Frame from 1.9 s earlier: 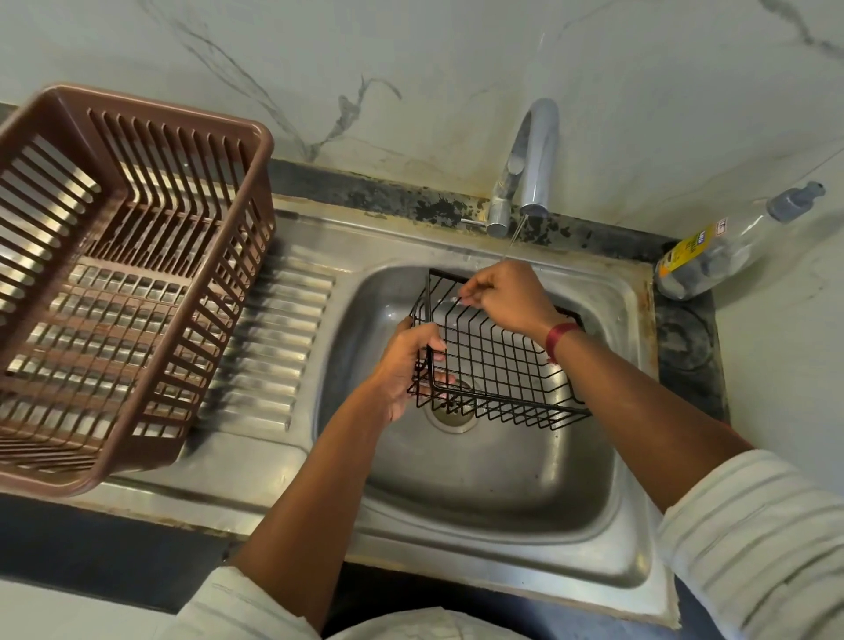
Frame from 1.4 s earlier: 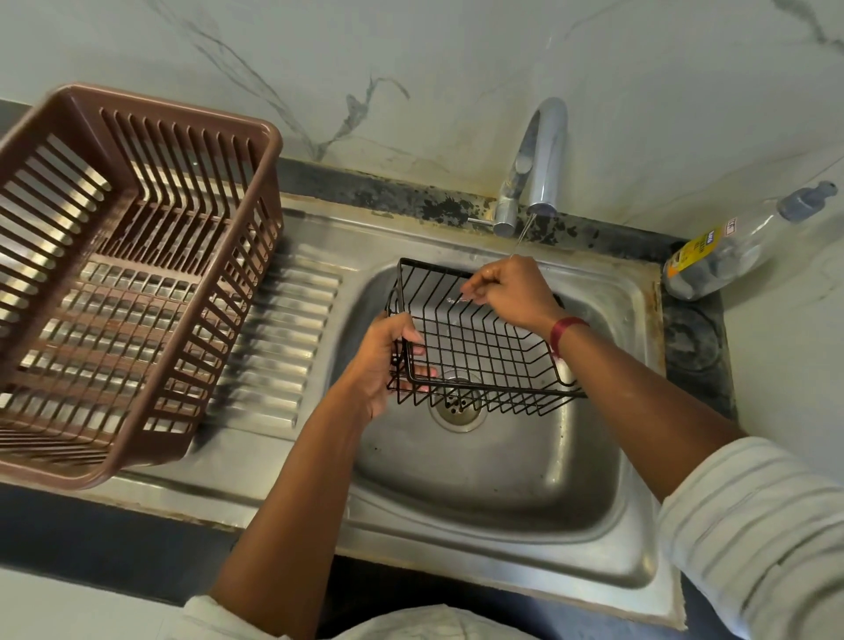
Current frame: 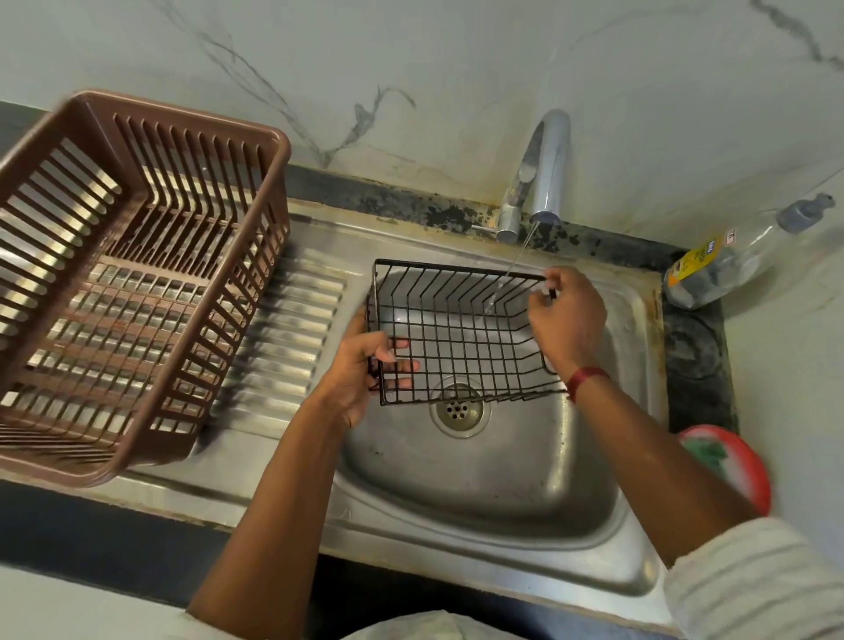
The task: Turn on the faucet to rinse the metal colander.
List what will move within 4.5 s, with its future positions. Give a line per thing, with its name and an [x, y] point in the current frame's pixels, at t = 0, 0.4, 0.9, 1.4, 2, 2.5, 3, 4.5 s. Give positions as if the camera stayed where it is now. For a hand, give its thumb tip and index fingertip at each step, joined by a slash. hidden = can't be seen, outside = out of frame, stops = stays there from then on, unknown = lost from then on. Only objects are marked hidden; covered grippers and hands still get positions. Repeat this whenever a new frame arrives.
black wire basket: [464, 333] [496, 354] [487, 344] [512, 381] [525, 371] [514, 335] [494, 333] [464, 341]
left hand: [395, 364]/[394, 309] [414, 359]/[427, 326] [442, 326]/[413, 301] [462, 326]/[438, 291] [453, 294]/[441, 282] [426, 268]/[431, 267] [414, 268]/[411, 253] [407, 302]/[391, 300]
right hand: [538, 289]/[544, 274] [531, 295]/[543, 325] [555, 313]/[564, 357] [497, 321]/[496, 283] [466, 332]/[469, 291] [446, 323]/[452, 272] [459, 318]/[487, 270] [509, 290]/[501, 295]

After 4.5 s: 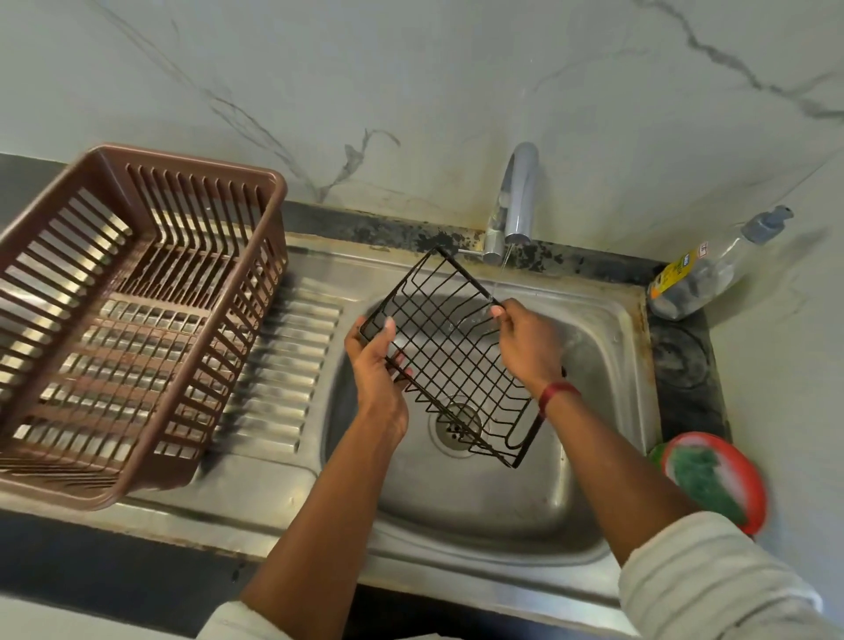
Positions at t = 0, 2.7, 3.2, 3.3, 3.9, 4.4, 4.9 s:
black wire basket: [455, 359] [483, 350] [439, 353] [436, 357] [454, 379] [461, 333] [483, 340]
left hand: [397, 323]/[383, 323] [414, 382]/[410, 351] [396, 373]/[385, 363] [391, 368]/[381, 364] [391, 330]/[421, 371] [441, 328]/[375, 319] [461, 318]/[411, 298]
right hand: [496, 309]/[489, 314] [467, 292]/[515, 292] [446, 332]/[448, 350] [441, 345]/[448, 369] [480, 335]/[499, 380] [489, 289]/[501, 318] [455, 227]/[443, 263]

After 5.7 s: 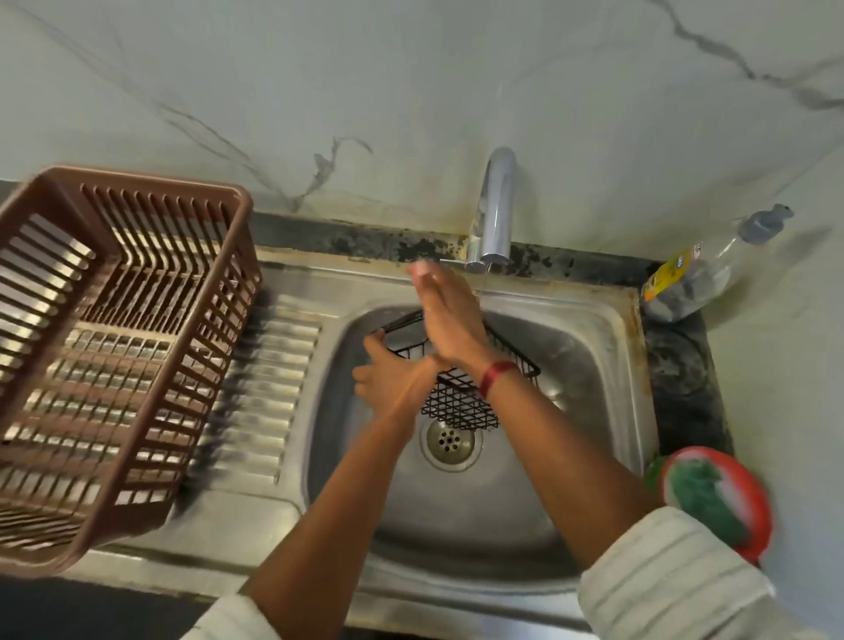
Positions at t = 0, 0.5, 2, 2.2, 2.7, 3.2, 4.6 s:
black wire basket: [455, 376] [448, 364] [446, 381] [447, 373] [441, 363] [449, 378] [452, 372]
left hand: [444, 348]/[383, 335] [410, 367]/[372, 346] [467, 369]/[392, 366] [452, 367]/[387, 363] [427, 376]/[403, 344] [446, 377]/[402, 356] [419, 370]/[416, 364]
right hand: [414, 268]/[406, 285] [529, 326]/[518, 350] [457, 269]/[467, 317] [462, 275]/[456, 314] [464, 292]/[463, 276] [413, 311]/[416, 278] [486, 278]/[478, 296]

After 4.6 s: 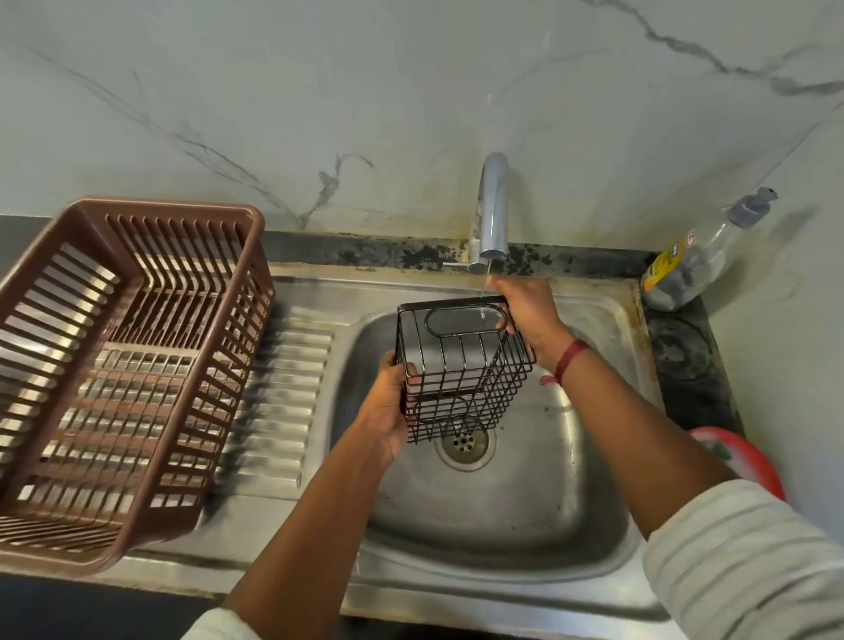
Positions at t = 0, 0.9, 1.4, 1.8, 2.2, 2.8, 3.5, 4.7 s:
black wire basket: [462, 369] [453, 357] [454, 370] [441, 343] [451, 357] [454, 356] [482, 373] [469, 378]
left hand: [430, 368]/[426, 364] [473, 353]/[391, 331] [449, 350]/[383, 324] [424, 341]/[353, 298] [443, 343]/[386, 319] [416, 355]/[383, 322] [463, 351]/[424, 347] [457, 370]/[417, 351]
right hand: [488, 277]/[482, 295] [472, 262]/[462, 289] [451, 277]/[421, 277] [506, 306]/[489, 314] [422, 264]/[406, 272] [521, 317]/[512, 331] [458, 301]/[488, 318] [422, 298]/[416, 281]

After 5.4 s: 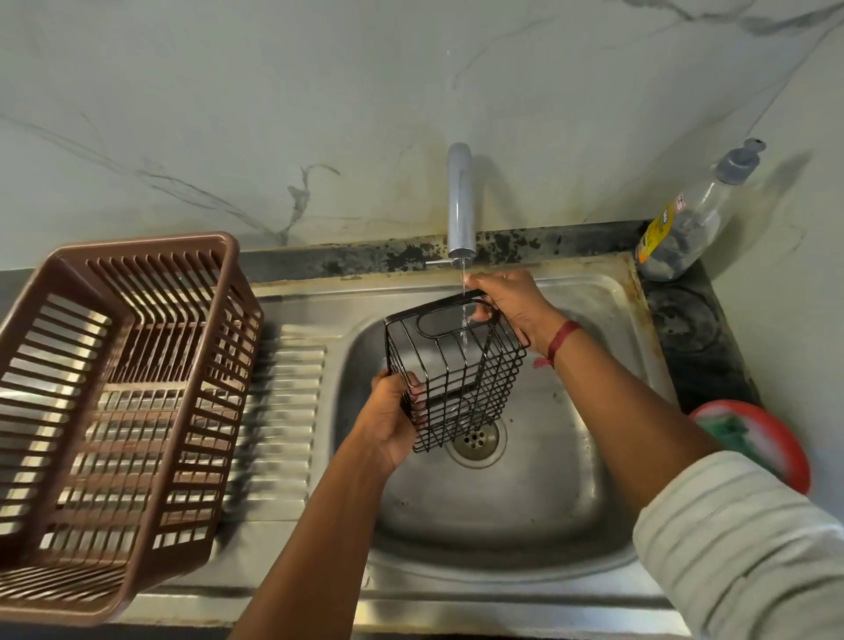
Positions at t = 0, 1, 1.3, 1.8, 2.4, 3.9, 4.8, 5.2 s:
black wire basket: [454, 369] [461, 379] [464, 393] [458, 392] [453, 367] [420, 345] [429, 362] [429, 369]
left hand: [428, 386]/[414, 382] [442, 334]/[433, 371] [447, 338]/[445, 375] [405, 341]/[426, 361] [404, 324]/[429, 339] [370, 316]/[389, 333] [367, 333]/[384, 345] [386, 340]/[404, 360]
right hand: [463, 280]/[469, 295] [425, 311]/[447, 307] [414, 308]/[439, 310] [426, 271]/[413, 299] [434, 282]/[432, 254] [456, 273]/[462, 284] [490, 333]/[492, 320] [449, 286]/[438, 295]

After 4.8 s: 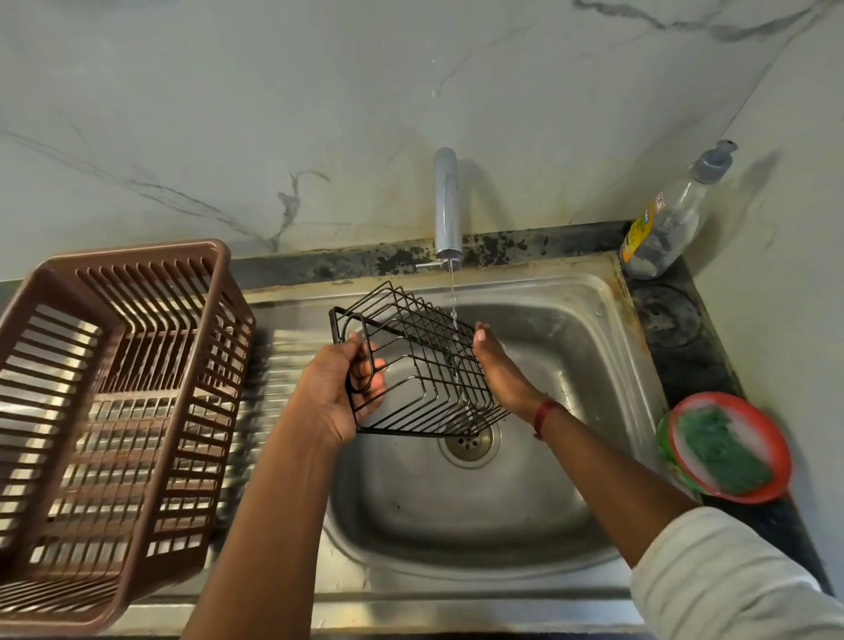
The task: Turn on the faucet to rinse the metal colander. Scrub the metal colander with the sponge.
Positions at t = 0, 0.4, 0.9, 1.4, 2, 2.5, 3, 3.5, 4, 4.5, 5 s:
black wire basket: [419, 363] [420, 370] [420, 367] [410, 381] [419, 385] [419, 388] [425, 400] [430, 432] [465, 465] [514, 455] [510, 451]
green scouring sponge: [721, 450] [721, 450] [721, 450] [721, 450] [721, 450] [721, 450] [721, 450] [721, 450] [721, 450] [721, 450] outside
left hand: [358, 335]/[375, 347] [378, 343]/[395, 361] [364, 341]/[379, 352] [367, 344]/[372, 357] [387, 341]/[385, 358] [392, 346]/[389, 362] [397, 358]/[395, 376] [403, 385]/[404, 407] [439, 401]/[446, 433] [490, 389]/[500, 422] [488, 388]/[497, 419]
right hand: [480, 333]/[482, 320] [438, 288]/[428, 298] [440, 335]/[426, 302] [464, 291]/[459, 286] [450, 290]/[439, 265] [458, 285]/[449, 257] [484, 333]/[479, 316] [509, 364]/[502, 354] [637, 408]/[618, 394] [728, 454]/[719, 429] [685, 445]/[681, 418]

